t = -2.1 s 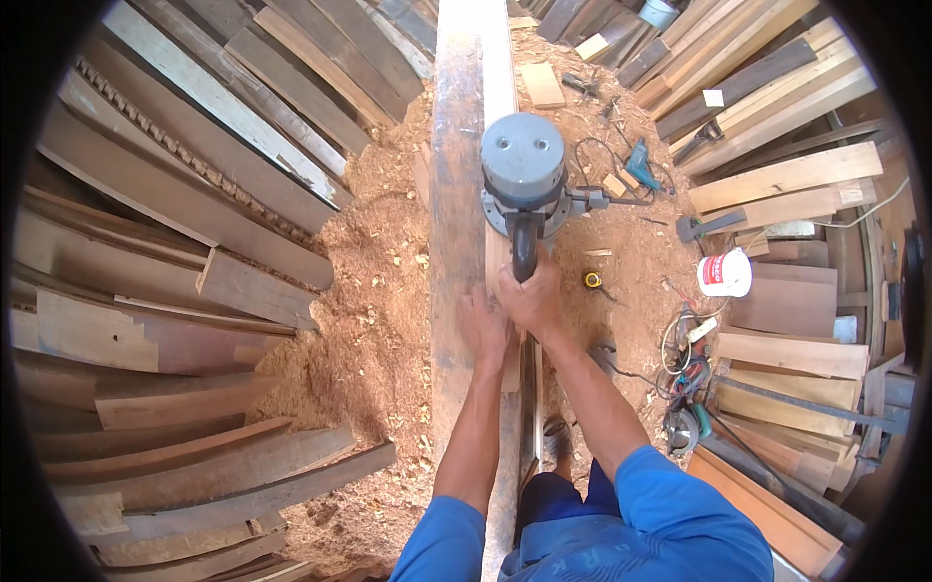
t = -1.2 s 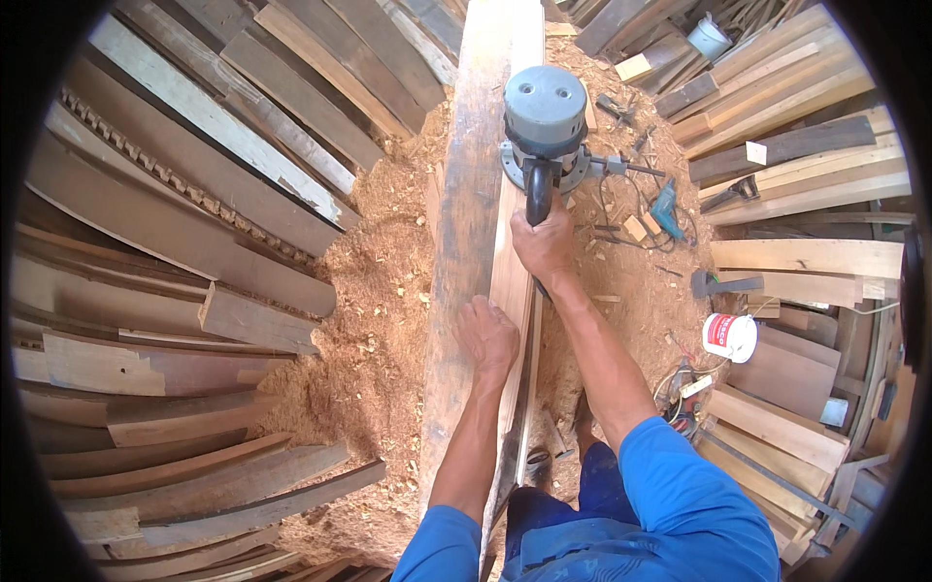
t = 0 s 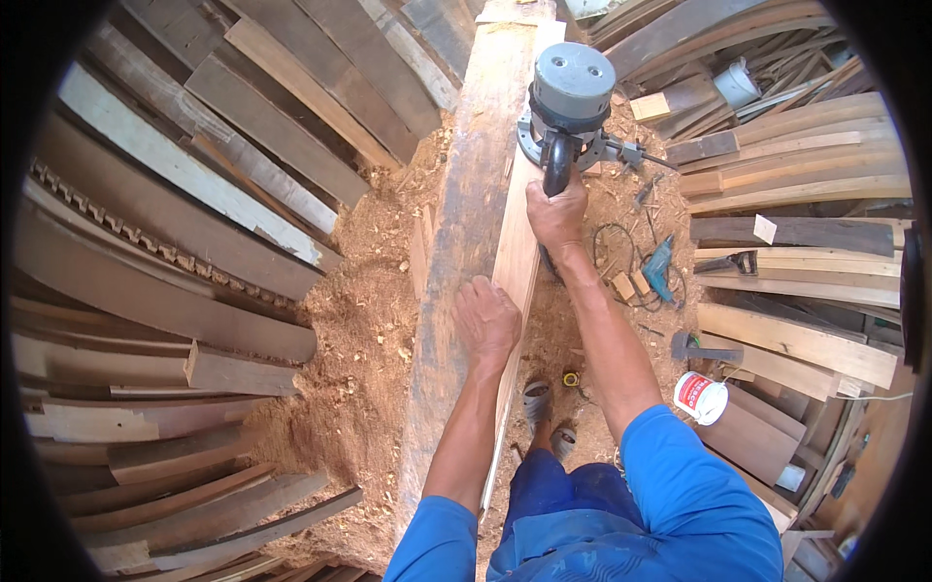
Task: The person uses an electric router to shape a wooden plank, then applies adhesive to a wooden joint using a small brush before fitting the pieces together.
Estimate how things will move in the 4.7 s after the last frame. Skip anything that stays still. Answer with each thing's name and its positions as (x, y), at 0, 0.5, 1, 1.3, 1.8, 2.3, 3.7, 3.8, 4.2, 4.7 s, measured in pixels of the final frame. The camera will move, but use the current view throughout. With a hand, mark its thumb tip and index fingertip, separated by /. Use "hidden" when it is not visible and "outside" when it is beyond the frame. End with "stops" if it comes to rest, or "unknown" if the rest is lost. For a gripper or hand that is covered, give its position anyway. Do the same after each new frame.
grey electric router: (569, 108) (574, 68) (573, 28) (580, 25) (665, 182) (663, 322) (677, 427) (676, 439) (637, 529) (596, 564)
long light wooden plank: (517, 255) (527, 194) (532, 171) (529, 178) (541, 193) (560, 190) (580, 286) (601, 309) (555, 316) (527, 363)
left hand: (496, 285)/(488, 291) (504, 250)/(498, 257) (505, 250)/(499, 257) (500, 249)/(493, 261) (485, 243)/(478, 260) (468, 238)/(457, 254) (496, 305)/(472, 268) (495, 334)/(474, 299) (447, 351)/(428, 320) (507, 461)/(495, 446)
right hand: (535, 179)/(546, 166) (546, 121)/(555, 109) (555, 63)/(562, 55) (584, 51)/(583, 51) (679, 172)/(677, 180) (682, 314)/(680, 319) (694, 444)/(691, 445) (692, 459)/(689, 461) (643, 551)/(640, 550) (597, 580)/(598, 581)

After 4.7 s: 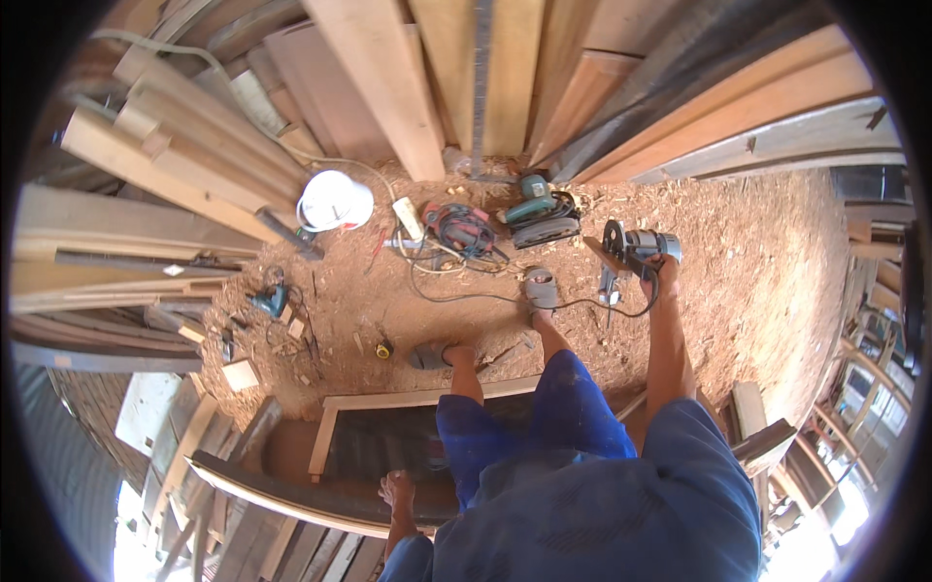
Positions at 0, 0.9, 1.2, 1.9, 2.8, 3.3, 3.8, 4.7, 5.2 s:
long light wooden plank: (299, 508) (299, 508) (299, 508) (309, 521) (289, 511) (312, 523) (362, 509) (372, 533) (395, 490)
left hand: (400, 475)/(396, 476) (417, 437)/(415, 439) (439, 431)/(434, 430) (402, 516)/(403, 538) (401, 507)/(407, 526) (391, 512)/(397, 530) (431, 520)/(435, 539) (429, 545)/(438, 543) (464, 512)/(475, 536)
right hand: (660, 251)/(659, 255) (671, 279)/(665, 283) (648, 292)/(648, 300) (463, 280)/(463, 280) (344, 410)/(347, 406) (347, 532)/(339, 538) (355, 531)/(353, 530) (293, 504)/(292, 505) (280, 499)/(285, 499)

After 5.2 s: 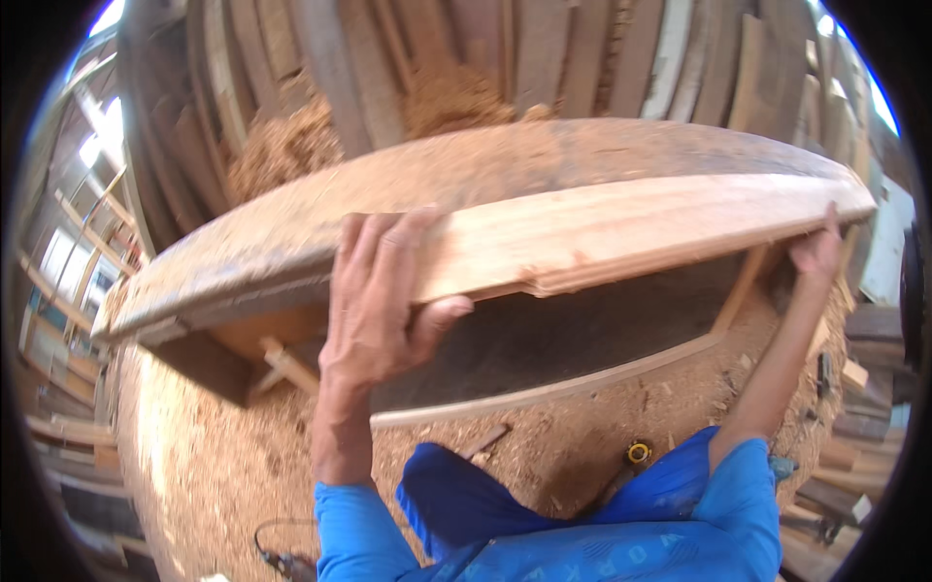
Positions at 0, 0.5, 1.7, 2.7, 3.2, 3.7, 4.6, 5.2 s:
long light wooden plank: (641, 226) (442, 284) (343, 343) (508, 330) (517, 325) (525, 325) (344, 355) (417, 295)
left hand: (490, 303)/(440, 206) (269, 364)/(213, 343) (248, 356)/(257, 336) (231, 370)/(239, 354) (235, 374)/(242, 355) (235, 376)/(241, 357) (276, 361)/(279, 339) (236, 352)/(247, 334)
right hand: (831, 202)/(814, 193) (820, 253)/(802, 194) (612, 273)/(594, 240) (572, 307)/(556, 313) (573, 313)/(557, 316) (581, 321)/(563, 323) (504, 324)/(495, 272) (508, 310)/(503, 258)

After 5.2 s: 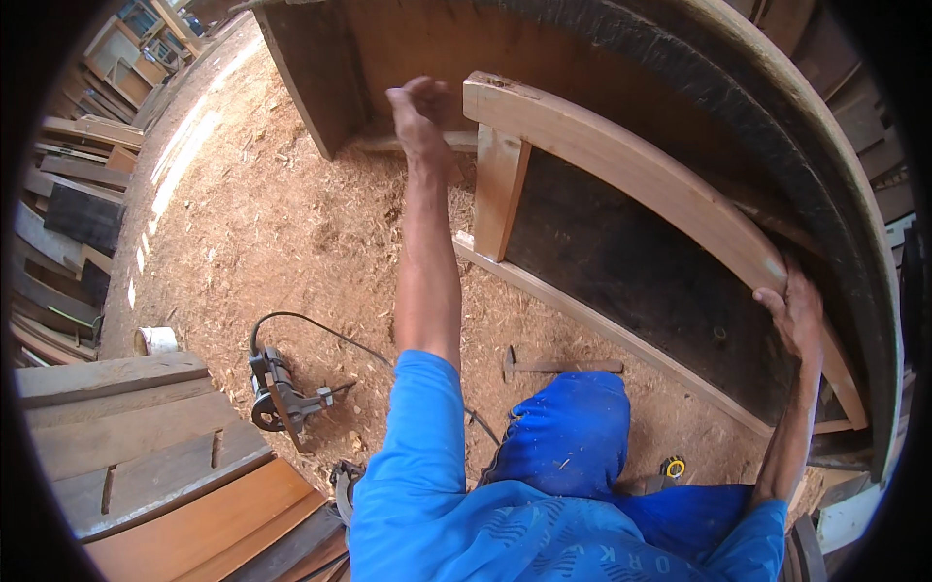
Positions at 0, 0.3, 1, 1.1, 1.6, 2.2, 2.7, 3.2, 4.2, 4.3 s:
long light wooden plank: (677, 196) (674, 196) (669, 190) (667, 188) (665, 190) (673, 187) (717, 223) (767, 290) (800, 358) (800, 359)
left hand: (419, 83)/(447, 73) (454, 69)/(484, 81) (493, 124)/(498, 94) (495, 120)/(498, 89) (459, 106)/(480, 88) (494, 123)/(500, 104) (448, 106)/(464, 90) (437, 80)/(445, 75) (761, 322)/(769, 282) (762, 321)/(769, 284)
right hand: (762, 295)/(785, 252) (765, 296)/(787, 254) (780, 285)/(792, 262) (780, 287)/(794, 264) (774, 284)/(788, 257) (775, 284)/(789, 248) (789, 306)/(811, 271) (791, 338)/(821, 316) (835, 426)/(852, 419) (833, 433)/(849, 427)

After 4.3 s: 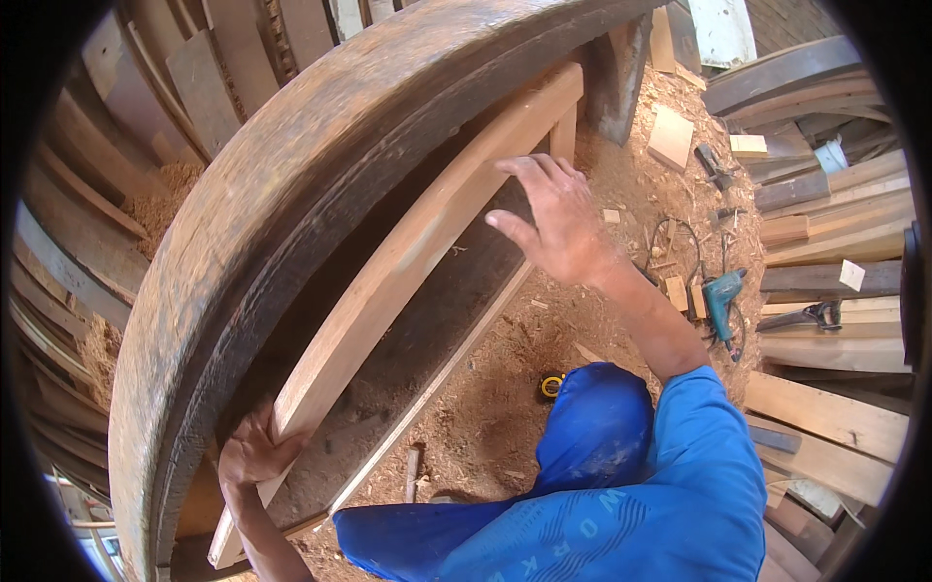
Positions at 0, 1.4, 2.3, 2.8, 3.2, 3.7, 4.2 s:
long light wooden plank: (399, 269) (365, 224) (368, 243) (343, 233) (328, 220) (325, 218) (335, 231)
left hand: (302, 436)/(276, 408) (280, 443)/(272, 430) (283, 446)/(274, 421) (269, 436)/(259, 407) (267, 433)/(252, 403) (269, 434)/(253, 404) (267, 438)/(247, 417)
right hand: (496, 224)/(500, 168) (532, 141)/(556, 119) (555, 134)/(579, 105) (543, 140)/(556, 118) (522, 152)/(543, 124) (527, 152)/(548, 127) (530, 155)/(551, 133)

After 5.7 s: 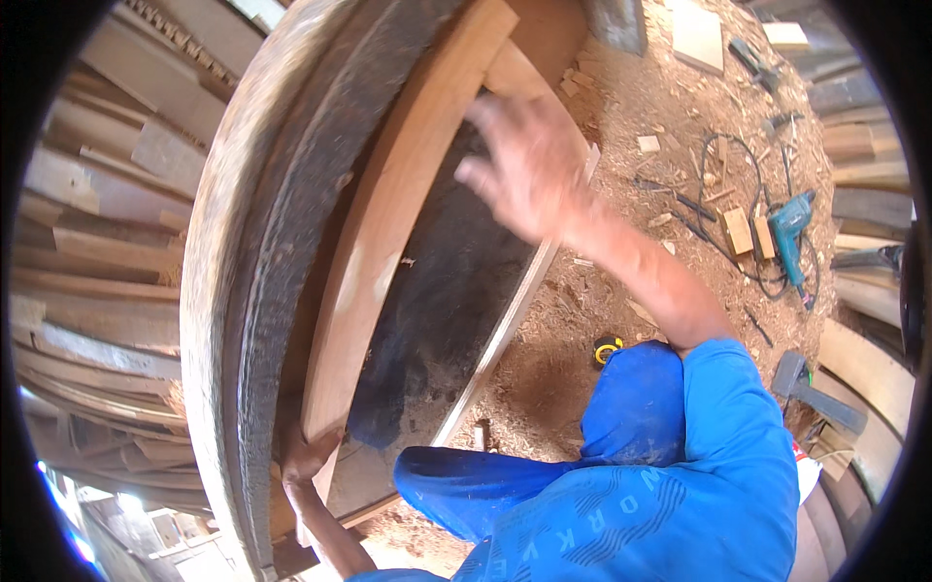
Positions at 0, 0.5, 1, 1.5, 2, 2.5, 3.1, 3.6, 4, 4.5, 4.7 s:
long light wooden plank: (373, 255) (329, 406) (350, 404) (326, 457) (319, 461) (320, 459) (338, 393) (348, 389) (357, 394) (356, 390) (326, 391)
left hand: (334, 434)/(314, 417) (346, 438)/(306, 429) (329, 542)/(329, 528) (323, 528)/(316, 516) (314, 536)/(306, 519) (317, 538)/(309, 520) (318, 545)/(312, 527) (319, 544)/(313, 520) (322, 547)/(314, 528) (313, 546)/(308, 528) (311, 550)/(303, 534)
right hand: (470, 172)/(471, 115) (379, 333)/(371, 291) (376, 336)/(343, 285) (362, 338)/(342, 286) (360, 331)/(361, 273) (360, 338)/(343, 286) (348, 361)/(355, 297) (378, 340)/(320, 331) (390, 354)/(327, 344) (368, 412)/(294, 431) (323, 435)/(248, 464)

